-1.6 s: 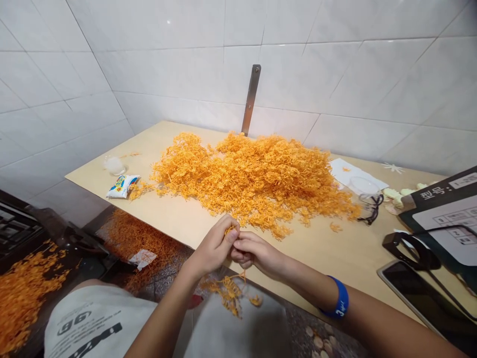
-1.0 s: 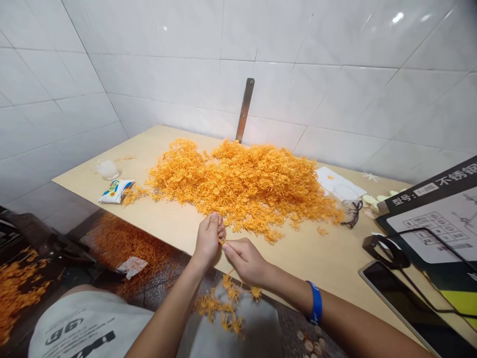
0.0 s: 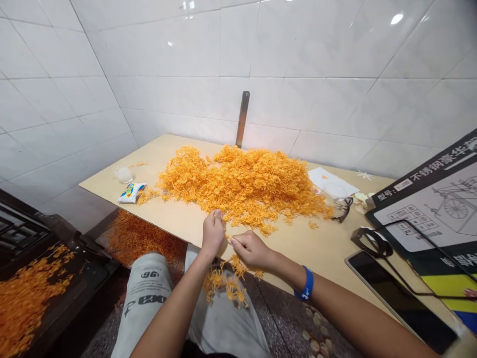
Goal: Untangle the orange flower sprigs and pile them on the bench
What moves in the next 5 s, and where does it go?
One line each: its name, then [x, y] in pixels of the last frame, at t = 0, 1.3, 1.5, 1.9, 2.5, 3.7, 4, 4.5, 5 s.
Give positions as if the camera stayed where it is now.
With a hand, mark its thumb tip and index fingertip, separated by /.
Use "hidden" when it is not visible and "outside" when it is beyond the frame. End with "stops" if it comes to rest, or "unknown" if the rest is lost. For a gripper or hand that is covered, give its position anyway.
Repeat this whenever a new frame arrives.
orange flower sprig: [230, 278] [239, 277] [240, 274] [242, 275] [245, 279] [244, 271] [246, 261] [224, 261] [222, 256]
left hand: [220, 209]/[221, 223] [231, 208]/[220, 225] [225, 202]/[226, 220] [238, 189]/[246, 190] [229, 208]/[234, 198] [236, 200]/[237, 189] [243, 253]/[240, 234] [224, 244]/[230, 241] [221, 235]/[223, 241]
right hand: [231, 243]/[244, 252] [233, 241]/[249, 248] [236, 233]/[250, 244] [238, 224]/[235, 238] [238, 218]/[235, 229] [246, 215]/[242, 223] [252, 207]/[249, 214] [225, 240]/[232, 245] [229, 252]/[234, 259]

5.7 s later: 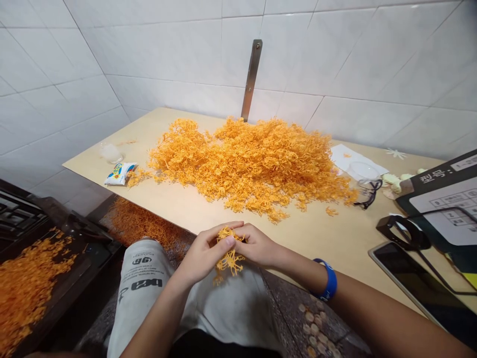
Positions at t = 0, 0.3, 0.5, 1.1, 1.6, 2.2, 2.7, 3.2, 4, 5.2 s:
orange flower sprig: [228, 252] [228, 257] [229, 249] [220, 255] [245, 242] [228, 234] [231, 258] [227, 257] [224, 226] [236, 237]
left hand: [236, 238]/[243, 225] [234, 231]/[246, 229] [229, 220]/[235, 227] [240, 181]/[240, 167] [248, 259]/[250, 217] [220, 224]/[231, 226] [224, 229]/[232, 234] [231, 196]/[232, 183] [212, 216]/[217, 210] [229, 227]/[236, 214]
right hand: [223, 243]/[234, 254] [229, 240]/[232, 253] [228, 244]/[238, 257] [232, 240]/[245, 255] [234, 215]/[231, 235] [224, 237]/[213, 211] [234, 242]/[232, 262] [234, 235]/[232, 251] [227, 234]/[228, 225] [231, 221]/[235, 232]

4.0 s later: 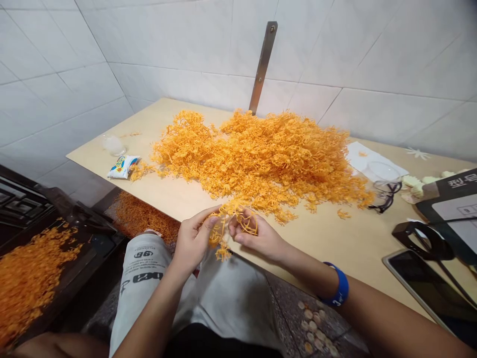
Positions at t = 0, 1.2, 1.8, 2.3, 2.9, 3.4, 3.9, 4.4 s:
orange flower sprig: [230, 226] [241, 237] [250, 247] [245, 229] [248, 238] [257, 234] [252, 239] [251, 237]
left hand: [217, 215]/[222, 208] [234, 227]/[242, 214] [215, 192]/[222, 196] [240, 217]/[246, 208] [238, 222]/[236, 201] [233, 199]/[237, 189] [251, 195]/[261, 185] [231, 191]/[228, 177]
right hand: [233, 235]/[234, 225] [236, 221]/[240, 233] [241, 220]/[245, 235] [247, 208]/[242, 215] [242, 213]/[240, 219] [252, 202]/[253, 216] [244, 208]/[250, 225] [248, 207]/[245, 225]

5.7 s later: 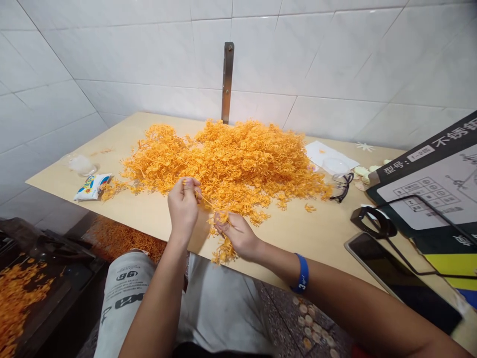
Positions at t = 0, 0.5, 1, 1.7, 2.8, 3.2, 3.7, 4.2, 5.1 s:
orange flower sprig: [222, 239] [224, 250] [222, 251] [221, 247] [217, 248] [222, 257] [217, 237] [229, 228] [220, 226]
left hand: [178, 176]/[187, 183] [205, 200]/[210, 191] [224, 226]/[234, 219] [197, 206]/[201, 191] [208, 228]/[204, 239] [179, 208]/[182, 215] [220, 217]/[224, 211] [200, 198]/[201, 188] [208, 216]/[225, 210]
right hand: [218, 224]/[224, 238] [212, 225]/[221, 243] [206, 236]/[218, 249] [210, 220]/[209, 235] [207, 242]/[221, 254] [213, 242]/[223, 255] [215, 219]/[218, 232] [227, 210]/[225, 225] [214, 226]/[211, 228]

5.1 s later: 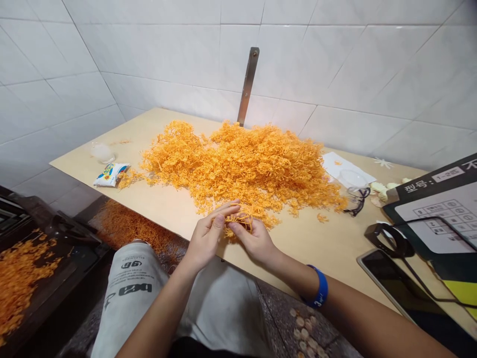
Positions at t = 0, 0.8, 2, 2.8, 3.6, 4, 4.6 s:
orange flower sprig: [235, 224] [245, 221] [247, 218] [249, 213] [241, 230] [213, 262] [220, 276]
left hand: [225, 213]/[240, 209] [217, 199]/[217, 188] [247, 215]/[245, 187] [214, 204]/[217, 191] [224, 212]/[207, 173] [177, 223]/[200, 219] [215, 291]/[236, 256]
right hand: [228, 223]/[224, 225] [240, 209]/[238, 218] unknown

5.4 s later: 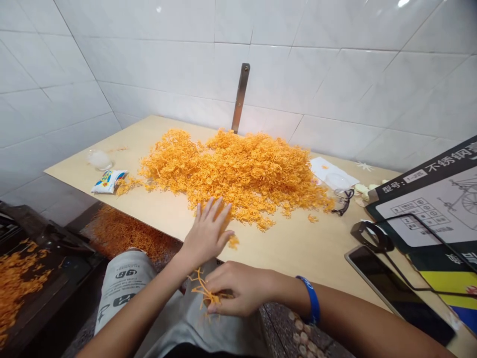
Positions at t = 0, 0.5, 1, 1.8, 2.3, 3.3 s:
orange flower sprig: [209, 292] [223, 255] [229, 260] [113, 238] hidden hidden
orange flower sprig: hidden hidden hidden hidden [173, 157] [200, 27]
left hand: [231, 229]/[230, 205] [214, 203]/[216, 185] [217, 248]/[201, 213] [125, 233]/[120, 234] [140, 228]/[148, 226] [164, 162]/[157, 151]
right hand: [208, 315]/[218, 314] [223, 252]/[213, 263] [225, 250]/[204, 232] [217, 291]/[190, 289] [178, 162]/[186, 155] outside

